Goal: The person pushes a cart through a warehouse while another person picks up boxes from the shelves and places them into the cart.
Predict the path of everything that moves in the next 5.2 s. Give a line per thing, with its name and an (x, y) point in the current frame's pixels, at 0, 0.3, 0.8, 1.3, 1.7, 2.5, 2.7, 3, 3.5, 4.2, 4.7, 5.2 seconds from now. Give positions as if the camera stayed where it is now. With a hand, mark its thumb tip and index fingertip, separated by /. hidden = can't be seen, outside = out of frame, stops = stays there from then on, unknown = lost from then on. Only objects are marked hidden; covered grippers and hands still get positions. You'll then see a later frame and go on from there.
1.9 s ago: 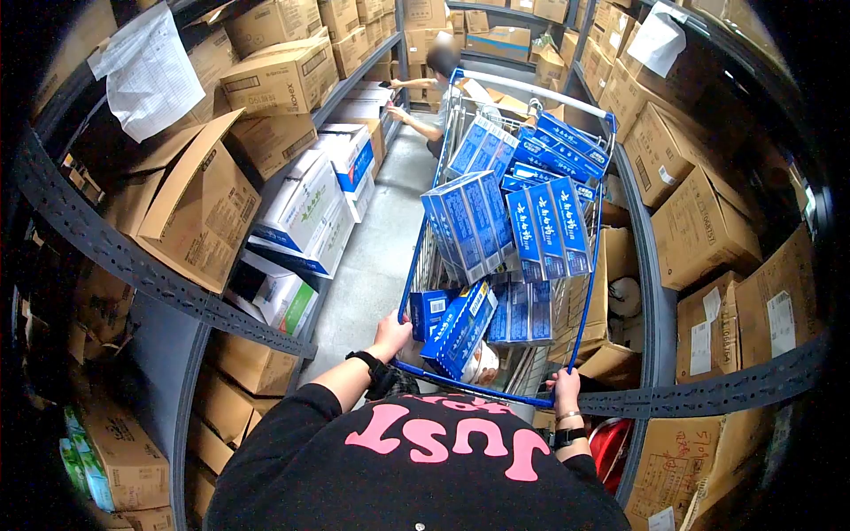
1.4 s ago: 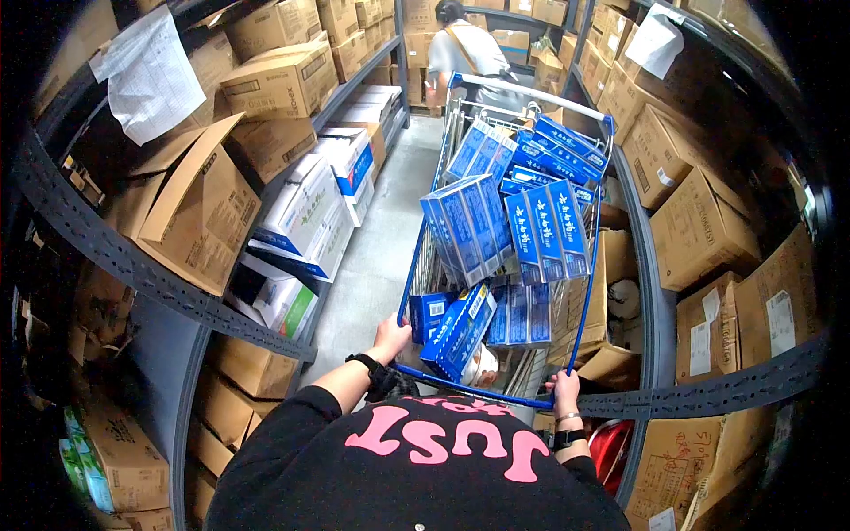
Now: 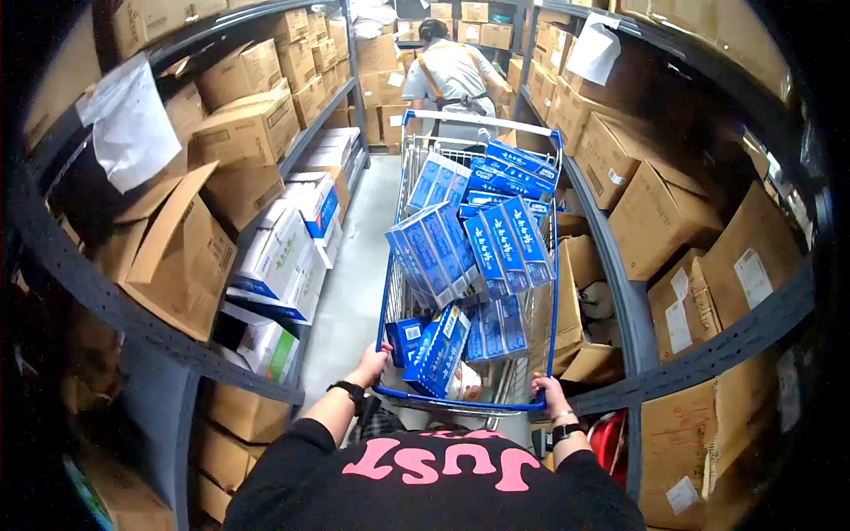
blue wire shopping cart: (471, 265) (465, 284) (442, 321) (409, 361) (408, 360) (437, 278) (443, 277) (455, 249) (399, 192) (518, 148) (561, 159) (568, 176)
left hand: (387, 355)/(391, 348) (381, 368)/(382, 363) (350, 408)/(353, 406) (317, 439)/(319, 436) (317, 440)/(319, 437) (349, 383)/(349, 381) (358, 384)/(358, 380) (375, 340)/(377, 341) (336, 258)/(338, 259) (455, 195)/(455, 191) (528, 195)/(526, 190) (537, 207)/(534, 202)
right hand: (537, 379)/(536, 376) (534, 390)/(533, 387) (508, 444)/(508, 439) (471, 488)/(474, 480) (473, 489)/(475, 483) (508, 413)/(510, 409) (513, 411)/(515, 406) (524, 369)/(526, 364) (457, 294)/(459, 289) (561, 223)/(562, 222) (597, 230)/(598, 228) (596, 238)/(595, 238)

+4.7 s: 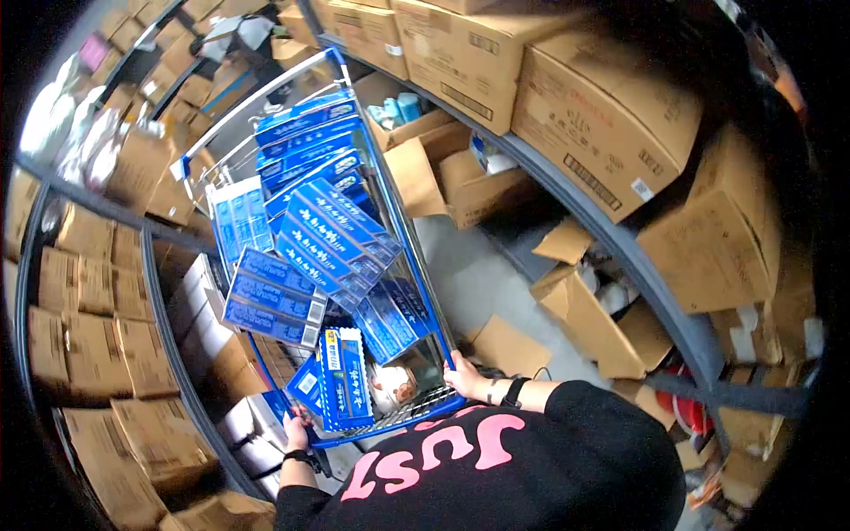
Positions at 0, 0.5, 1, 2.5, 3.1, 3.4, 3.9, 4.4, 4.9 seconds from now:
blue wire shopping cart: (319, 259) (357, 258) (339, 252) (158, 260) (167, 119) (208, 71) (221, 73) stops
left hand: (303, 422)/(297, 414) (330, 409)/(323, 401) (314, 405)/(307, 397) (164, 330)/(165, 328) (155, 180)/(154, 177) (191, 127)/(190, 124) (205, 121)/(204, 119) (207, 115)/(206, 112) (204, 113)/(203, 111)
right hand: (444, 376)/(446, 366) (458, 357)/(459, 347) (446, 356)/(448, 348) (209, 300)/(213, 300) (201, 131)/(206, 127) (241, 75)/(247, 73) (256, 75)/(260, 76) (254, 74)/(259, 75) (249, 72)/(253, 71)

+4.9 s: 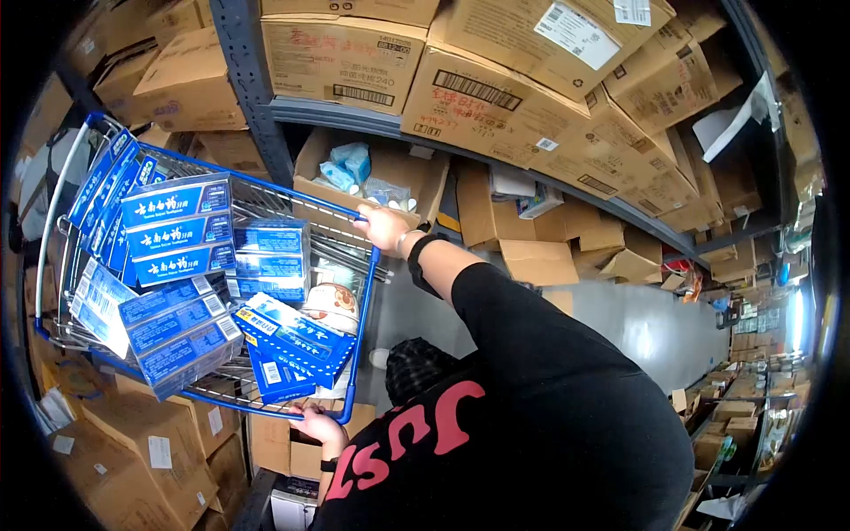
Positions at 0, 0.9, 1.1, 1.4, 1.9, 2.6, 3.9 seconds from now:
blue wire shopping cart: (212, 276) (262, 246) (257, 245) (258, 237) (155, 324) (189, 323) (114, 361)
left hand: (310, 405)/(297, 405) (340, 378)/(329, 377) (338, 385)/(326, 384) (338, 380)/(328, 382) (294, 445)/(281, 444) (370, 456)/(357, 459) (274, 472)/(266, 471)
right hand: (358, 224)/(362, 217) (390, 196)/(392, 193) (394, 199)/(396, 196) (392, 195)/(393, 191) (338, 247)/(338, 228) (407, 225)/(398, 217) (264, 285)/(258, 286)

